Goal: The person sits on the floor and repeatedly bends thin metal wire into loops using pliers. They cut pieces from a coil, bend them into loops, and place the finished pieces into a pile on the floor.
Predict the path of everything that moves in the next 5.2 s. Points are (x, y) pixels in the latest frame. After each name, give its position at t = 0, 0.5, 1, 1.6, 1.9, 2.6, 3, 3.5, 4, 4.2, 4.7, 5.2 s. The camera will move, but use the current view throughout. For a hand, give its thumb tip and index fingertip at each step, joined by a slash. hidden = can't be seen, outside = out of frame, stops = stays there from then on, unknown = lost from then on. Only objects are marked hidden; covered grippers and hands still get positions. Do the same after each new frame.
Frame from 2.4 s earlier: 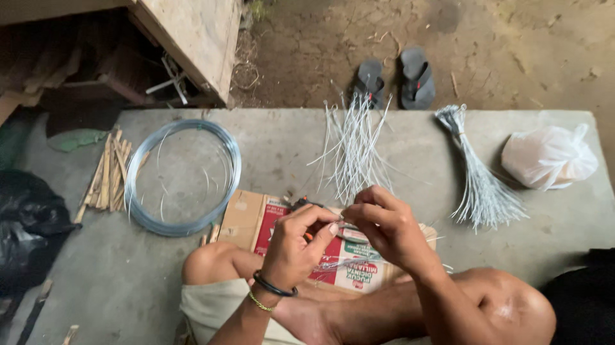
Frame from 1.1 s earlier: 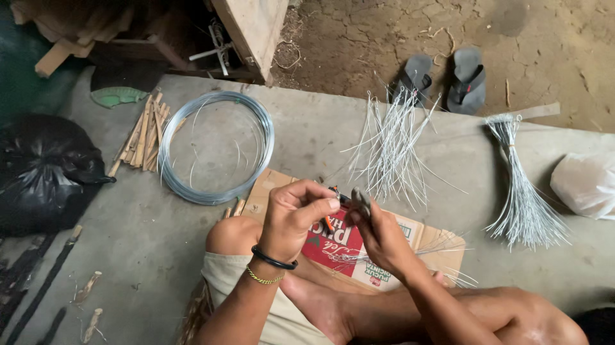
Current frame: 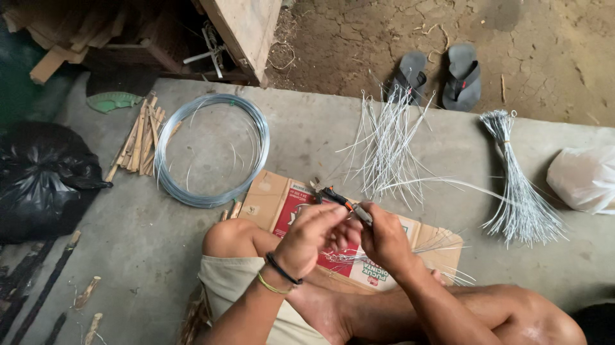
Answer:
grey pliers with dark green handles: (364, 217) (380, 232) (383, 246) (382, 244) (376, 235) (360, 217) (355, 217) (363, 218) (366, 220) (364, 217) (350, 212) hidden
long thin wire with looped end: (413, 181) (411, 205) (425, 218) (422, 187) (401, 182) (383, 150) (381, 151) (354, 210) (355, 210) (383, 151) (346, 193) (383, 161)
left hand: (344, 212)/(355, 224) (367, 239)/(370, 255) (372, 256)/(370, 271) (375, 256)/(368, 266) (367, 241)/(360, 247) (347, 211)/(338, 220) (344, 206)/(335, 213) (349, 215)/(351, 228) (356, 219)/(357, 232) (352, 215)/(348, 220) (337, 201)/(331, 207) (341, 208)/(341, 210)
right hand: (360, 220)/(360, 207) (362, 226)/(369, 201) (353, 237)/(368, 206) (353, 243)/(366, 222) (360, 231)/(363, 221) (357, 231)/(355, 222) (347, 226)/(346, 216) (354, 226)/(350, 198) (364, 224)/(359, 212) (359, 225)/(360, 217) (346, 228)/(347, 214) (353, 229)/(354, 218)

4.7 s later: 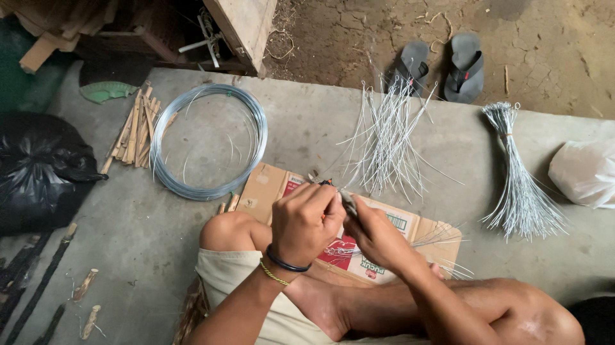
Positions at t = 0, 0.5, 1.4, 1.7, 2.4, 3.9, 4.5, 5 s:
orange and black wire cutters: (323, 182) (323, 182) (323, 182) (323, 182) (323, 182) (329, 201) (312, 214) (316, 218)
long thin wire with looped end: (346, 186) (383, 154) (371, 204) (307, 192) (275, 257) (295, 197) (304, 206) (305, 210)
left hand: (336, 195)/(330, 202) (341, 202)/(340, 204) (374, 210)/(381, 205) (270, 174)/(276, 174) (204, 241)/(192, 230) (284, 215)/(293, 204) (293, 216)/(302, 209) (294, 219)/(304, 213)
right hand: (346, 221)/(347, 207) (353, 222)/(355, 211) (374, 221)/(366, 215) (355, 219)/(351, 214) (317, 260)/(315, 254) (342, 217)/(329, 198) (313, 232)/(312, 207) (310, 238)/(312, 216)

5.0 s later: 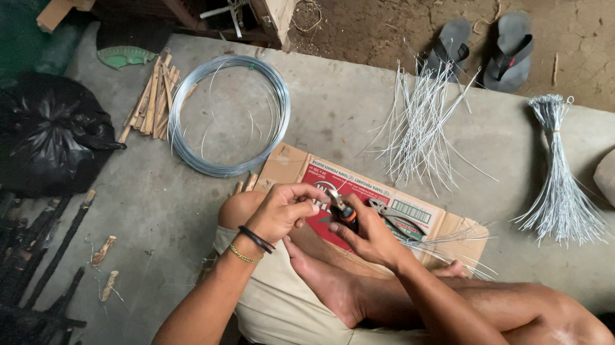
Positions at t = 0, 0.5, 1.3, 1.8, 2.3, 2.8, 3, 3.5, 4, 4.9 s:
orange and black wire cutters: (343, 210) (341, 206) (358, 209) (341, 211) (341, 211) (341, 211) (341, 211) (341, 211) (341, 211) hidden
long thin wire with looped end: (328, 198) (326, 207) (385, 154) (372, 199) (341, 206) (174, 216) (150, 225) (158, 218) (388, 168) (488, 217)
short curved wire offcut: hidden hidden (300, 65) (300, 65) (300, 65) (300, 65) (300, 65) (299, 51) (309, 56) (370, 89)
left hand: (315, 206)/(326, 201) (316, 206)/(328, 201) (357, 219)/(376, 209) (359, 231)/(360, 231) (310, 194)/(306, 191) (145, 209)/(137, 203) (104, 221)/(96, 218) (145, 199)/(116, 186) (329, 181)/(330, 164) (472, 222)/(476, 194)
right hand: (331, 227)/(334, 205) (332, 219)/(341, 204) (389, 178)/(380, 177) (377, 207)/(376, 199) (386, 239)/(375, 228) (324, 154)/(321, 148) (292, 97)/(293, 89) (282, 75)/(274, 60) (454, 184)/(450, 164) (513, 231)/(519, 219)

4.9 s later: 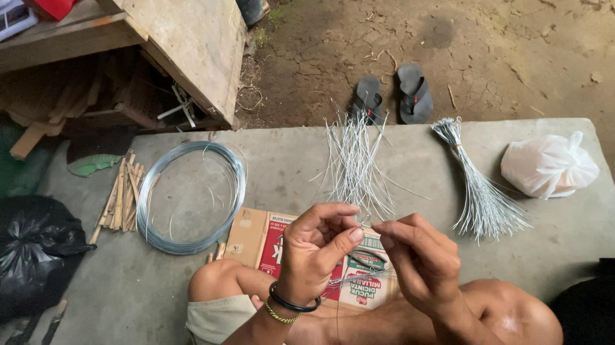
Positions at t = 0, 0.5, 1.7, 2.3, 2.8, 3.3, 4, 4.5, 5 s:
long thin wire with looped end: (365, 227) (361, 222) (361, 238) (357, 246) (369, 277) (360, 267) (356, 253) (348, 256) (344, 250)
left hand: (356, 234)/(353, 211) (355, 229)/(351, 221) (356, 246)/(352, 222) (350, 241)/(342, 233) (363, 274)/(372, 272) (365, 267)/(362, 258) (342, 265)/(345, 259) (354, 265)/(344, 256) (352, 255)/(344, 229)
right hand: (386, 234)/(382, 223) (372, 238)/(370, 220) (369, 240)/(371, 241) (356, 248)/(362, 248) (380, 272)/(386, 274) (375, 271)/(378, 273) (361, 261)/(368, 254) (358, 261)/(361, 262) (356, 255)/(360, 255)

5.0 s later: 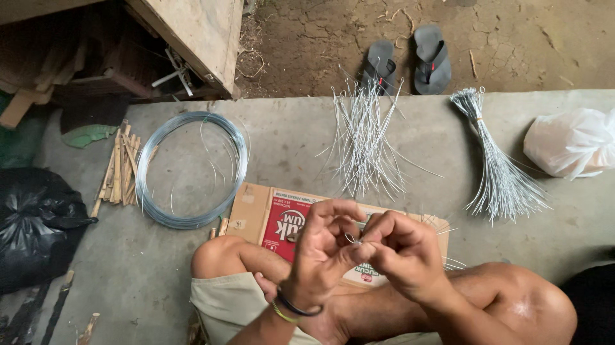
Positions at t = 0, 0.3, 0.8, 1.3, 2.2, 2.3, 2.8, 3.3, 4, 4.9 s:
grey pliers with dark green handles: (356, 228) (356, 228) (356, 228) (356, 228) (356, 228) (356, 228) (365, 234) (369, 238) (347, 215) (318, 225)
long thin wire with looped end: (355, 241) (359, 257) (353, 251) (343, 237) (389, 199) (399, 176) (330, 222) (358, 156) (355, 159) (335, 148)
left hand: (364, 248)/(355, 219) (364, 265)/(360, 251) (358, 259)/(349, 254) (345, 242)/(341, 236) (315, 241)/(318, 243) (313, 243)/(319, 252) (283, 224)/(289, 229) (298, 230)/(306, 236) (302, 229)/(307, 236) (284, 227)/(288, 236)
right hand: (367, 245)/(371, 245) (375, 257)/(374, 254) (364, 259)/(370, 252) (348, 241)/(357, 236) (341, 239)/(331, 229) (338, 240)/(326, 224) (330, 227)/(335, 214) (322, 246)/(320, 230) (356, 223)/(361, 219) (320, 234)/(329, 224)

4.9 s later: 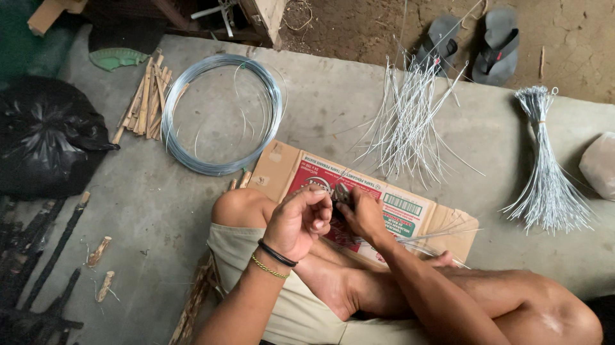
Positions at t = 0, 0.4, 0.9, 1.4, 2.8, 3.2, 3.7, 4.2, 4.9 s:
grey pliers with dark green handles: (342, 196) (346, 192) (349, 199) (352, 199) (367, 213) (365, 213) (363, 214) (360, 209) (356, 216)
long thin wire with looped end: (389, 120) (396, 115) (413, 116) (422, 115) (442, 159) (442, 152) (446, 157) (431, 148) (435, 151)
left hand: (317, 193)/(319, 203) (321, 191)/(323, 202) (334, 194)/(339, 205) (337, 195)/(344, 206) (350, 214)/(355, 220) (356, 217)/(355, 222) (355, 215)/(353, 219) (349, 207)/(342, 203) (345, 218)/(343, 219)
right hand: (340, 206)/(350, 198) (340, 207)/(341, 189) (349, 208)/(348, 185) (354, 207)/(356, 187) (359, 212)/(362, 198) (353, 218)/(360, 197) (356, 221)/(361, 206) (356, 218)/(356, 204) (353, 221)/(354, 206)

